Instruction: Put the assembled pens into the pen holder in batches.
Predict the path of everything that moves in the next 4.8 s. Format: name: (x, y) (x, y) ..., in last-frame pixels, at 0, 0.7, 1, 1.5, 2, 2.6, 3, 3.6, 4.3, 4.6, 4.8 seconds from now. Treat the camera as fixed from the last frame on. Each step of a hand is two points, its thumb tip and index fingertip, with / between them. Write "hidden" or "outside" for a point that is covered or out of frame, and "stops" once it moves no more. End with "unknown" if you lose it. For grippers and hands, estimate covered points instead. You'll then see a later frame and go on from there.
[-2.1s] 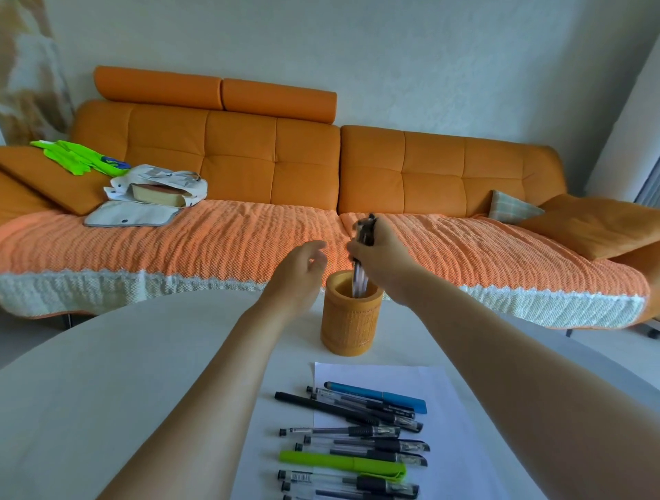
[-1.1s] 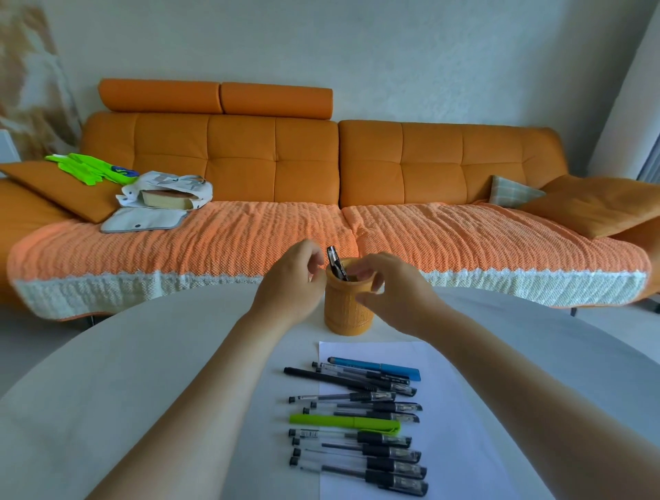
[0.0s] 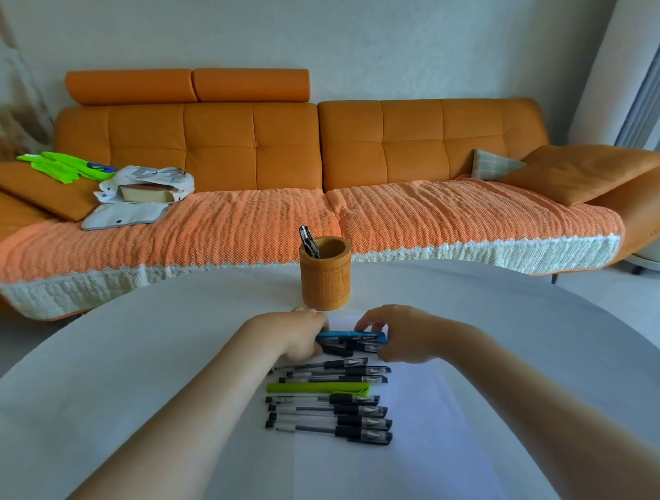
bunch of blue and black pens: (345, 341) (337, 284) (349, 287) (354, 293) (351, 300) (348, 197) (334, 232) (323, 240) (326, 247) (332, 246) (332, 246)
left hand: (322, 346)/(327, 334) (348, 286)/(358, 279) (358, 292)/(367, 299) (319, 251)/(323, 247) (356, 271)/(363, 248) (320, 241)/(298, 206) (317, 235)/(301, 205) (312, 229)/(304, 205) (308, 227)/(302, 207) (312, 254)/(314, 237) (319, 297)/(322, 291)
right hand: (377, 351)/(354, 329) (339, 287)/(327, 284) (341, 283)/(332, 277) (346, 293)/(341, 284) (338, 297)/(331, 291) (337, 192)/(338, 182) (319, 228)/(322, 223) (314, 243)/(314, 203) (302, 254)/(310, 212) (326, 266)/(332, 224) (339, 294)/(330, 276)

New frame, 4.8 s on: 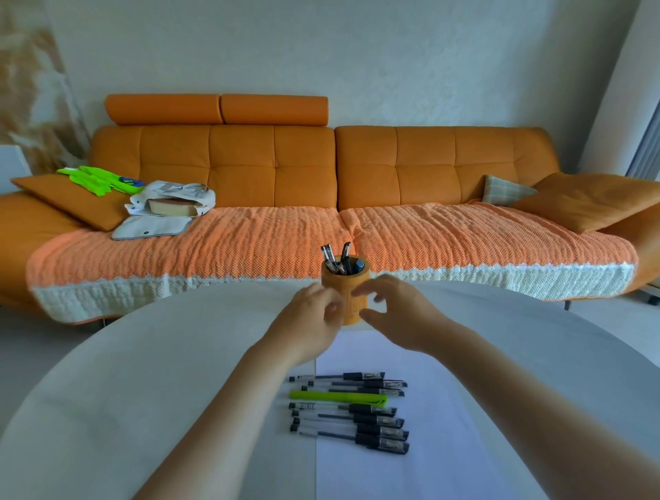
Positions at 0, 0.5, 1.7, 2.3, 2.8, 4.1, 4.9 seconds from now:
bunch of three black gel pens: (349, 383) (353, 380) (361, 329) (388, 287) (381, 216) (343, 247) (348, 260)
left hand: (342, 310)/(345, 305) (344, 376)/(351, 367) (359, 336)/(369, 346) (333, 269)/(335, 266) (353, 265)/(332, 223) (341, 264)/(334, 229) (330, 246)/(326, 235)
right hand: (360, 309)/(352, 291) (388, 386)/(365, 362) (370, 318)/(358, 308) (397, 260)/(397, 244) (389, 198)/(392, 184) (347, 221)/(341, 221) (343, 242)/(336, 225)

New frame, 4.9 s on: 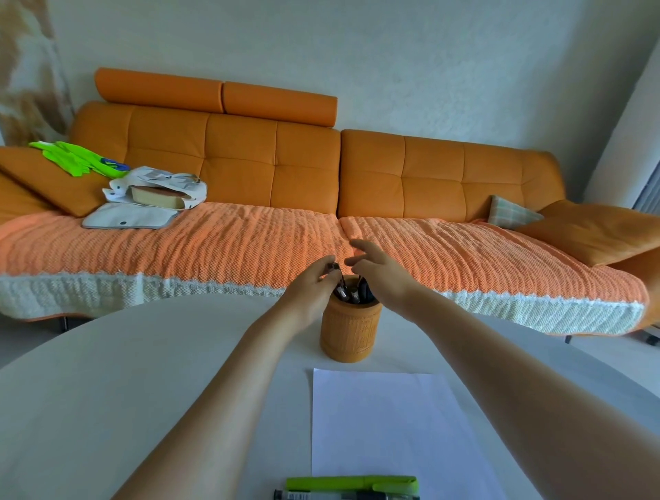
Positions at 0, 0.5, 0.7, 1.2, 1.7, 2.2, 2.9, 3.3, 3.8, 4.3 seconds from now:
bunch of black pens with a green pen: (350, 489) (350, 489) (350, 489) (348, 488) (353, 464) (356, 446) (396, 378) (420, 316) (398, 233) (368, 264)
left hand: (340, 267)/(334, 251) (347, 282)/(346, 284) (366, 370)/(369, 374) outside/(359, 454) outside/(361, 471) (349, 474)/(354, 473) (405, 445)/(395, 465) (354, 320)/(354, 323) (372, 301)/(333, 241) (362, 295)/(345, 250)
right hand: (356, 263)/(348, 240) (392, 309)/(377, 282) (390, 397)/(368, 380) outside/(369, 450) outside/(379, 465) (408, 494)/(388, 474) (420, 358)/(393, 380) (437, 291)/(441, 280) (401, 213)/(406, 201) (350, 260)/(351, 259)

